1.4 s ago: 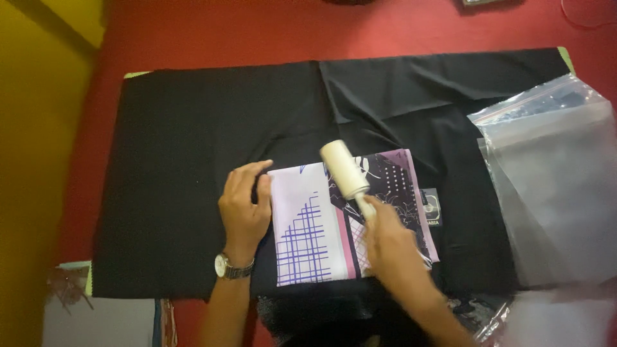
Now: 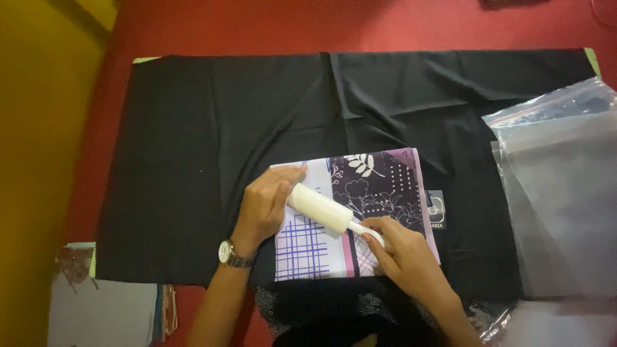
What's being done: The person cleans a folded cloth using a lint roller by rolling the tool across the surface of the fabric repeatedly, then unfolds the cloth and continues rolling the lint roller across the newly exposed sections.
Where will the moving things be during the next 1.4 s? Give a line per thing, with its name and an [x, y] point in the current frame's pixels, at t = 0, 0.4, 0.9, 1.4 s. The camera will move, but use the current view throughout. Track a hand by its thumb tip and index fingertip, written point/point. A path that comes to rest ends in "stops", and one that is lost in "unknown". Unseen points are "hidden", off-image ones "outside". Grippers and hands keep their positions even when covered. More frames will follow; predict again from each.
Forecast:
white lint roller: [330, 213] [319, 283] [361, 270] [460, 245]
left hand: [287, 182]/[303, 169] [296, 183]/[297, 167] [324, 208]/[310, 163] [337, 232]/[319, 162]
right hand: [366, 239]/[364, 228] [361, 286]/[353, 280] [393, 308]/[383, 287] [474, 304]/[474, 280]

